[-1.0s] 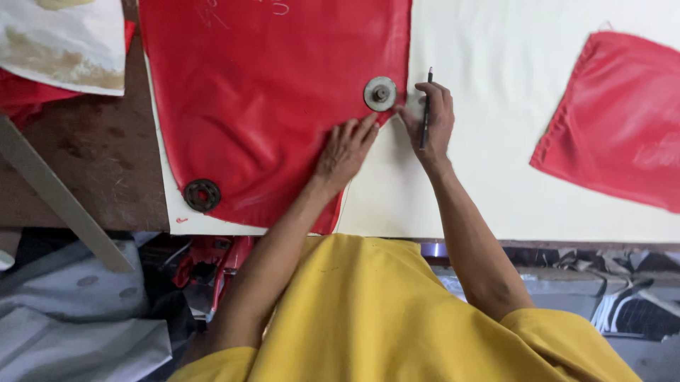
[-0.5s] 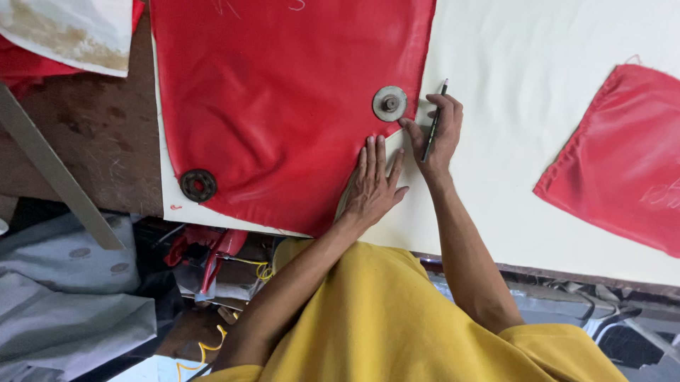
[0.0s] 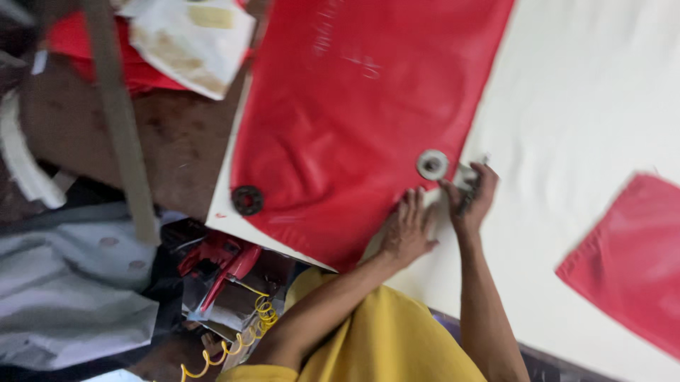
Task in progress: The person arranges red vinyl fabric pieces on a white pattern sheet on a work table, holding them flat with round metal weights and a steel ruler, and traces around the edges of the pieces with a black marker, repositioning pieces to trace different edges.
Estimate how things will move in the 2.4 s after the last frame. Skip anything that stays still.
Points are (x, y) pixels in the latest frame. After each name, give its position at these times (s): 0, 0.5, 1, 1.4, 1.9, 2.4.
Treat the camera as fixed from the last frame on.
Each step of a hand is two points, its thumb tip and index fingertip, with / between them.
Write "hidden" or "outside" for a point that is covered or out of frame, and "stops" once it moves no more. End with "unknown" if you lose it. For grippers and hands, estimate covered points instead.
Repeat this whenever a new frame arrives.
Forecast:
black marker pen: (471, 191) (473, 184) (476, 185) (477, 183) (483, 176) (411, 192)
left hand: (437, 244)/(433, 202) (444, 244)/(437, 199) (438, 245)/(440, 201) (429, 239)/(431, 199) (364, 251)/(356, 220) (334, 250)/(309, 223)
right hand: (441, 180)/(472, 165) (439, 172)/(476, 151) (440, 175)/(475, 155) (442, 175)/(475, 157) (447, 170)/(482, 153) (387, 173)/(383, 167)

